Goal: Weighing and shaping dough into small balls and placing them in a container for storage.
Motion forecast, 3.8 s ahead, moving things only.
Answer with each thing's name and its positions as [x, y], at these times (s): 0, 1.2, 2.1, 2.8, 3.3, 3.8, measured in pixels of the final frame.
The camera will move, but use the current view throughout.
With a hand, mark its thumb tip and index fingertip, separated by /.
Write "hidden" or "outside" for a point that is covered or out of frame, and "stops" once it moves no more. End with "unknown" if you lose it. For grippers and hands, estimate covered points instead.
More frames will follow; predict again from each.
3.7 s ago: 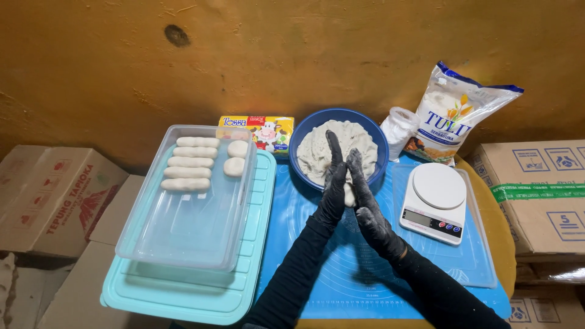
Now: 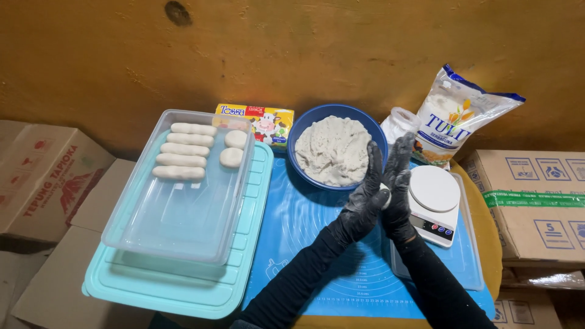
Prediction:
small white dough ball: [385, 195] [354, 196] [354, 194] [370, 195] [376, 196] [349, 195]
left hand: [396, 186]/[381, 141] [362, 169]/[351, 129] [359, 170]/[347, 129] [369, 179]/[370, 142] [386, 181]/[377, 146] [333, 160]/[343, 133]
right hand: [382, 166]/[392, 147] [366, 198]/[366, 162] [383, 188]/[386, 158] [384, 175]/[386, 145] [373, 176]/[374, 145] [355, 198]/[354, 178]

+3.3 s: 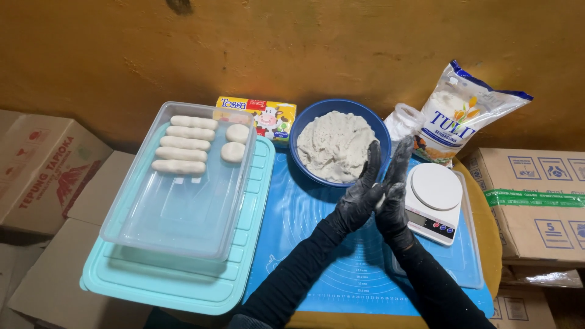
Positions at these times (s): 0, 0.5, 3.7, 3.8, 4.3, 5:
small white dough ball: [379, 196] [352, 194] [352, 196] [361, 197] [366, 198] [368, 195]
left hand: [390, 181]/[382, 144] [337, 158]/[348, 131] [361, 165]/[355, 130] [368, 168]/[366, 135] [375, 180]/[369, 138] [388, 172]/[376, 134]
right hand: [377, 175]/[379, 144] [358, 196]/[356, 177] [391, 176]/[398, 146] [390, 173]/[398, 144] [366, 180]/[379, 159] [386, 178]/[398, 151]

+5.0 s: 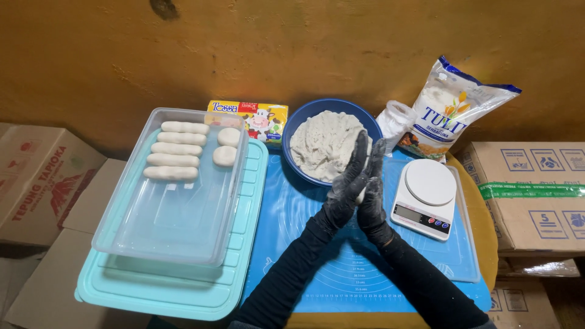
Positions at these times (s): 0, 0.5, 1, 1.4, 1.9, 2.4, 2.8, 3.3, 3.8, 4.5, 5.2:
small white dough ball: [361, 194] [368, 192] [339, 177] [355, 174] [351, 209] [346, 221] [343, 220] [343, 221] [340, 221] [342, 220] [336, 220]
left hand: [379, 170]/[367, 132] [372, 169]/[378, 155] [337, 143]/[352, 134] [345, 167]/[349, 156] [357, 207]/[350, 192] [348, 232]/[342, 197] [349, 226]/[345, 205] [346, 226]/[343, 203] [339, 222]/[334, 211] [335, 216]/[330, 201] [336, 221]/[331, 198]
right hand: [378, 176]/[390, 148] [362, 182]/[377, 145] [337, 199]/[343, 157] [349, 188]/[357, 159] [344, 225]/[345, 193] [340, 240]/[341, 198] [339, 233]/[340, 201] [343, 232]/[344, 201] [341, 232]/[337, 210] [341, 230]/[339, 209] [338, 235]/[329, 220]

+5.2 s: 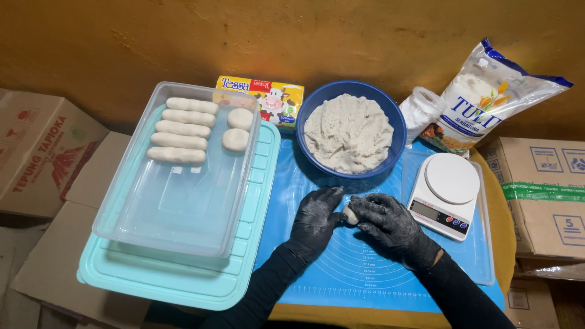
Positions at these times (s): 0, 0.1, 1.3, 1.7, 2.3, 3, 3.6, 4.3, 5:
small white dough ball: [351, 215] [348, 215] [345, 219] [350, 216] [347, 217] [354, 215] [363, 228] hidden hidden
left hand: [349, 214]/[345, 190] [353, 219]/[348, 191] [342, 201]/[339, 184] [351, 218]/[346, 206] [341, 203]/[339, 189] [338, 196]/[330, 181] [323, 189]/[319, 177] [310, 186]/[310, 175] [314, 187]/[310, 175]
right hand: [354, 232]/[345, 216] [354, 233]/[343, 219] [342, 225]/[334, 208] [342, 226]/[345, 197] [346, 227]/[348, 204] [344, 223]/[354, 199] [360, 230]/[359, 197] [334, 236]/[325, 199] [331, 235]/[325, 196]

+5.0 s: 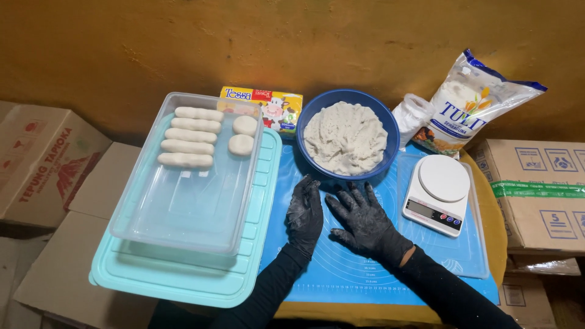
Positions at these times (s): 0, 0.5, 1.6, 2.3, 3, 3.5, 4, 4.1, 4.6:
small white dough ball: hidden [362, 226] [352, 204] [356, 212] [349, 207] stops
left hand: [314, 188]/[310, 178] [317, 191]/[315, 180] [348, 208]/[348, 192] [355, 213]/[355, 199] [354, 224]/[343, 187] [354, 222]/[344, 192] [351, 220]/[341, 193] [350, 215]/[343, 195] [345, 211]/[346, 193]
right hand: [332, 235]/[325, 197] [355, 243]/[367, 203] [346, 218]/[352, 190] [351, 228]/[351, 194] [350, 224]/[351, 192] [348, 220]/[349, 194] [351, 222]/[347, 194] [352, 220]/[346, 194] [355, 212]/[349, 198]

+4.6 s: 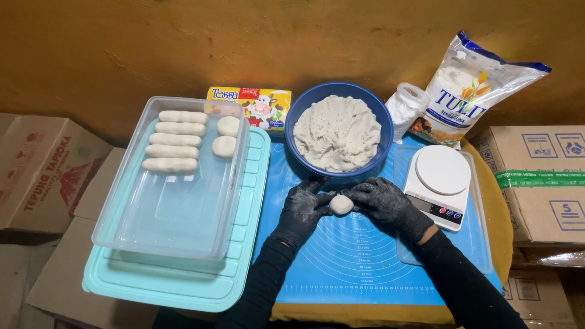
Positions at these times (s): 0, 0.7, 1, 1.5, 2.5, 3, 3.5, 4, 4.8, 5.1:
left hand: [337, 209]/[339, 190] [332, 203]/[334, 189] [336, 208]/[343, 192] [329, 205]/[333, 182] [337, 222]/[346, 194] [339, 225]/[348, 198] [340, 229]/[350, 201] [341, 220]/[336, 192] [341, 216]/[337, 193] [343, 219]/[336, 186]
right hand: [350, 210]/[344, 195] [353, 203]/[344, 192] [343, 215]/[340, 192] [345, 223]/[336, 196] [340, 224]/[342, 186] [335, 223]/[333, 190] [336, 219]/[330, 193] [341, 216]/[342, 190] [344, 213]/[345, 196] [343, 222]/[358, 191]

